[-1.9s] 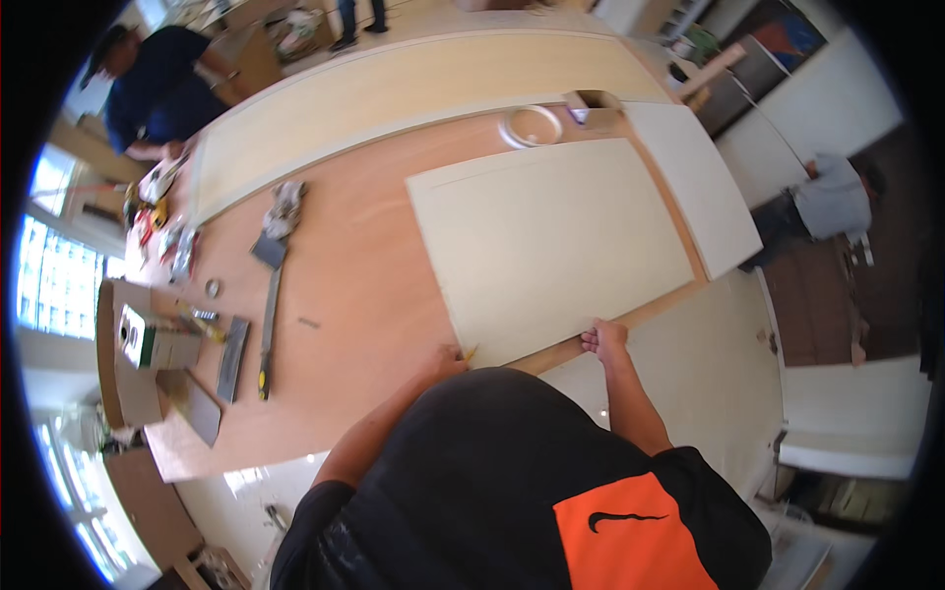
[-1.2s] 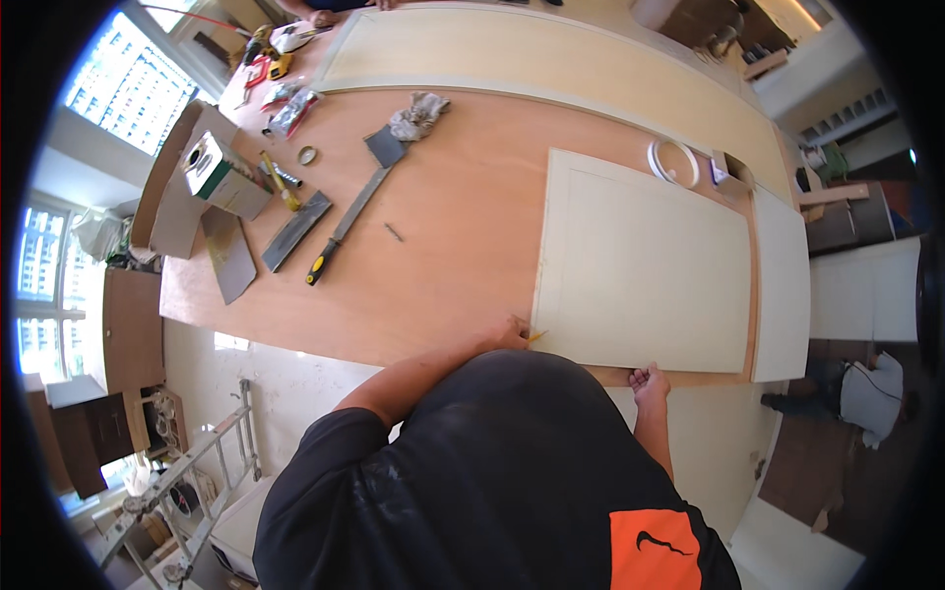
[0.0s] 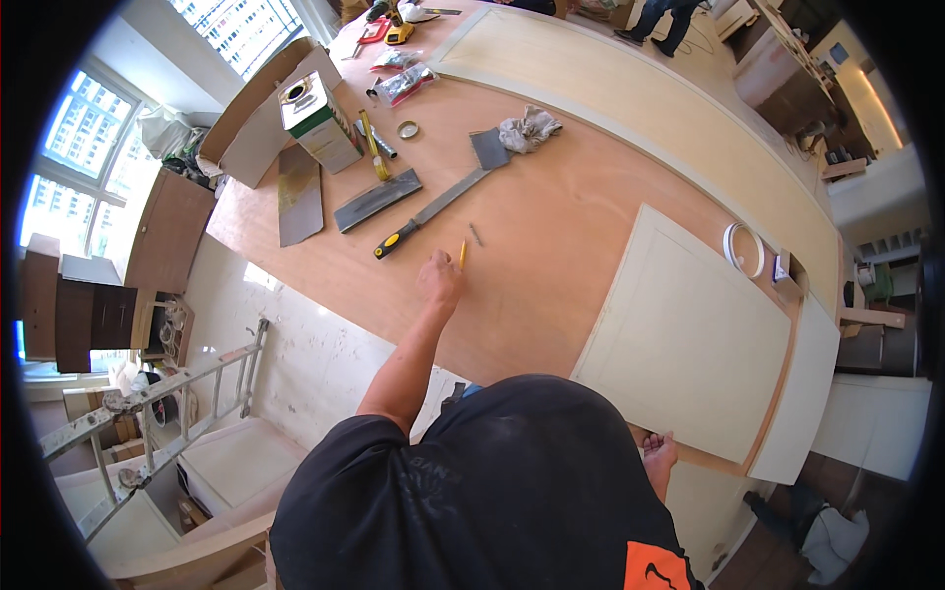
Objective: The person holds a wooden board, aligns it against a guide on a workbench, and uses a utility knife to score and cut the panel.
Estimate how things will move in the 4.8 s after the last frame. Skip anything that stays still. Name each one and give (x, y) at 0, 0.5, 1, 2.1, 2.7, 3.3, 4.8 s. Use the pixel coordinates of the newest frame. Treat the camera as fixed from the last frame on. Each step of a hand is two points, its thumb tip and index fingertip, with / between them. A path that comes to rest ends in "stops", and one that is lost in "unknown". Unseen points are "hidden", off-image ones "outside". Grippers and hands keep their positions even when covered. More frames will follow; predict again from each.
left hand: (452, 258)/(446, 259) (471, 266)/(461, 265) (464, 261)/(457, 260) (434, 272)/(434, 268) (458, 351)/(452, 344) (499, 508)/(493, 510) (417, 554)/(417, 558)
right hand: (674, 426)/(663, 431) (669, 428)/(661, 431) (667, 427)/(659, 431) (671, 423)/(662, 427) (650, 409)/(640, 414) (596, 454)/(583, 455) (554, 566)/(549, 544)

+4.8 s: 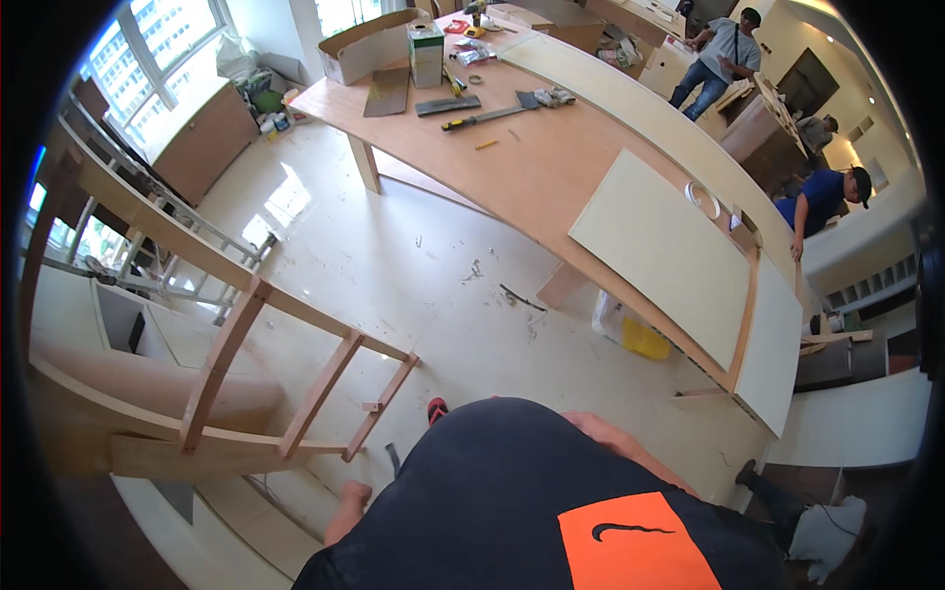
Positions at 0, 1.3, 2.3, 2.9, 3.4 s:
metal scoring knife: (456, 80) (456, 80) (495, 71) (620, 206) (625, 265)
left hand: (370, 485)/(368, 492) (461, 107)/(458, 110) (483, 84)/(489, 85) (603, 224)/(596, 222) (608, 276)/(600, 258)
right hand: (556, 436)/(549, 415) (586, 267)/(576, 273) (593, 243)/(582, 250) (651, 217)/(637, 212) (646, 275)/(637, 274)

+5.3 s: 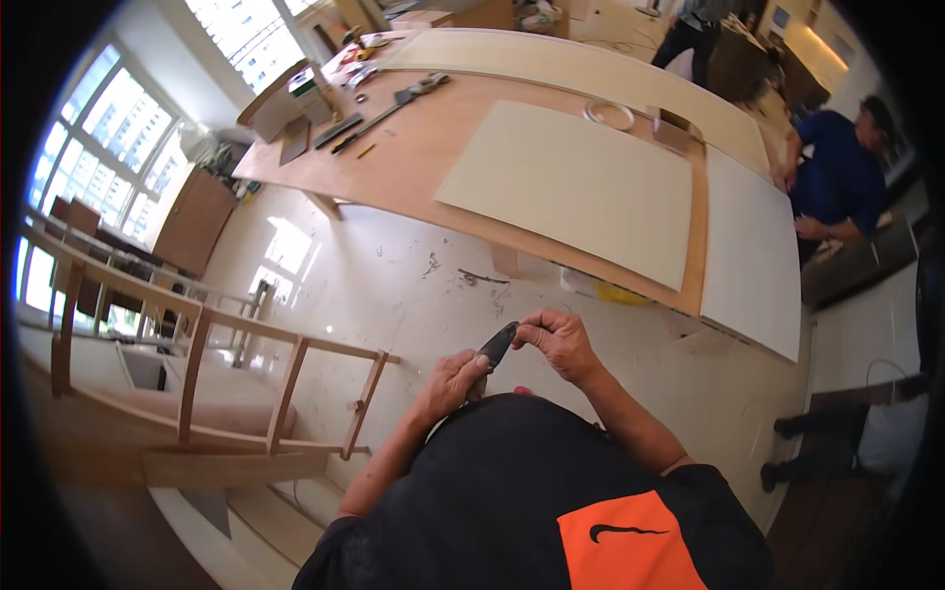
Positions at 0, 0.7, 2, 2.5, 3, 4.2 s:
metal scoring knife: (492, 354) (481, 311) (452, 234) (425, 188) (412, 182) (279, 178)
long metal file with black and yellow handle: (365, 127) (365, 127) (365, 127) (365, 127) (365, 145) (213, 211)
left hand: (486, 354)/(487, 371) (473, 296)/(494, 318) (443, 232)/(452, 255) (368, 133)/(364, 131) (363, 151)/(361, 150) (224, 211)/(214, 211)
right hand: (523, 328)/(520, 329) (498, 290)/(493, 292) (447, 199)/(440, 212) (419, 189)/(428, 197) (406, 185)/(417, 187) (278, 181)/(278, 171)

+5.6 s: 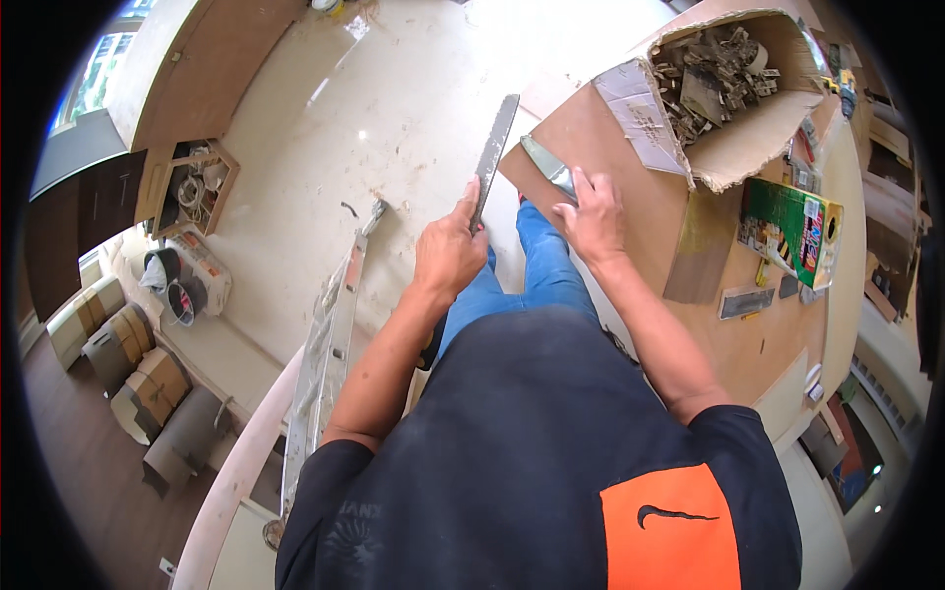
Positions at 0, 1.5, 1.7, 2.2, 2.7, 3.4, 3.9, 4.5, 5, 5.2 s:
long metal file with black and yellow handle: (477, 214) (487, 186) (497, 175) (498, 179) (452, 195) (469, 195) (505, 178) (505, 159) (467, 185) (465, 199)
left hand: (482, 231)/(471, 175) (466, 223)/(477, 161) (490, 205)/(493, 149) (491, 199)/(499, 143) (447, 211)/(449, 155) (472, 228)/(462, 178) (497, 219)/(501, 164) (495, 193)/(504, 134) (463, 208)/(463, 151) (460, 220)/(463, 165)
right hand: (560, 200)/(575, 166) (575, 188)/(574, 188) (575, 190)/(573, 189) (575, 188)/(574, 187) (579, 190)/(580, 185) (558, 191)/(577, 199) (552, 193)/(573, 201) (547, 190)/(566, 200) (566, 178)/(582, 178) (576, 178)/(582, 168)

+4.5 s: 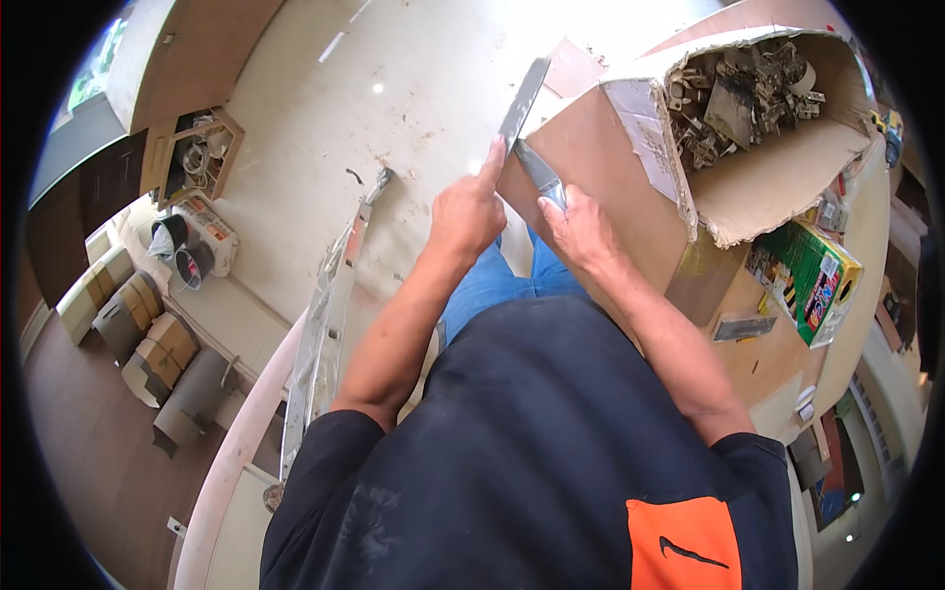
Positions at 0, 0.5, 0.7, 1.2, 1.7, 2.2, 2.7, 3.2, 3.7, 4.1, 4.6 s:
metal scoring knife: (545, 178) (557, 170) (554, 165) (549, 161) (548, 177) (502, 184) (499, 169) (460, 186) (465, 176) stops
long metal file with black and yellow handle: (493, 170) (450, 196) (450, 209) (464, 190) (426, 203) (451, 219) (466, 217) (476, 213) (461, 234) (480, 217) (488, 186)
left hand: (482, 201)/(495, 137) (449, 215)/(450, 155) (447, 226)/(451, 168) (461, 204)/(475, 156) (445, 205)/(427, 149) (467, 217)/(458, 165) (463, 234)/(470, 173) (459, 249)/(479, 189) (439, 275)/(458, 212) (463, 255)/(477, 189) (475, 232)/(483, 169)
right hand: (541, 198)/(563, 206) (562, 188)/(581, 188) (574, 188)/(582, 178) (582, 193)/(566, 154) (538, 200)/(562, 180) (455, 185)/(447, 187) (438, 170)/(430, 173) (432, 170)/(425, 166) (433, 167)/(423, 161) (424, 167)/(419, 160) (426, 163)/(422, 159)

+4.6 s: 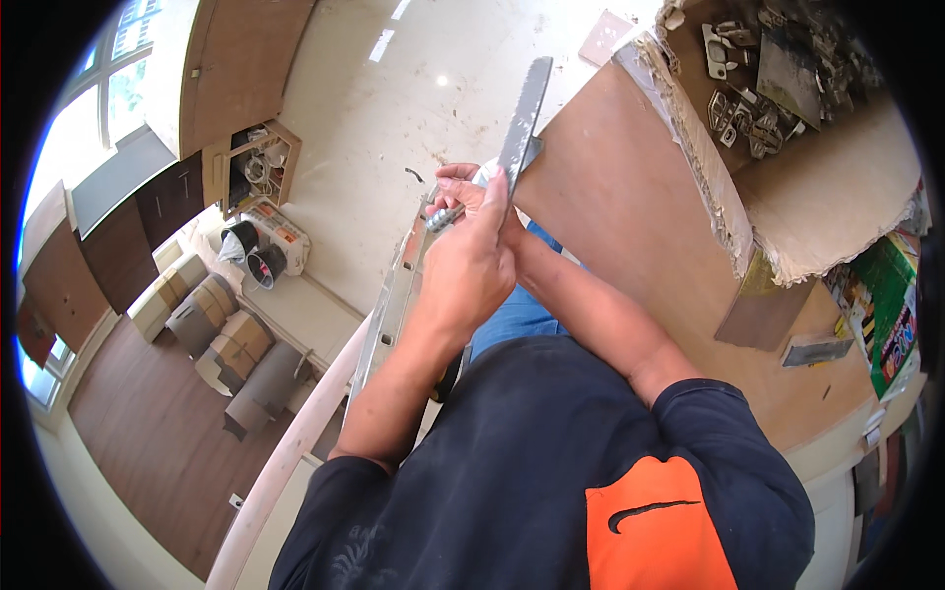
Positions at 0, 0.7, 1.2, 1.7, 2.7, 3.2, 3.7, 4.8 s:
metal scoring knife: (486, 177) (487, 175) (484, 174) (497, 193) (677, 410) (715, 475) (714, 531) (734, 530)
long metal file with black and yellow handle: (499, 199) (490, 259) (497, 214) (398, 254) (622, 257) (689, 254) (689, 254) hidden
left hand: (493, 251)/(497, 178) (478, 290)/(489, 218) (486, 255)/(496, 187) (417, 259)/(381, 204) (598, 246)/(630, 207) (703, 421)/(711, 394) (700, 528)/(703, 514) (728, 523)/(729, 514)
right hand: (442, 175)/(441, 169) (439, 171)/(441, 163) (442, 167)/(442, 160) (465, 197)/(452, 181) (660, 413)/(643, 393) (725, 493)/(724, 449) (717, 545)/(736, 541) (734, 545)/(742, 540)

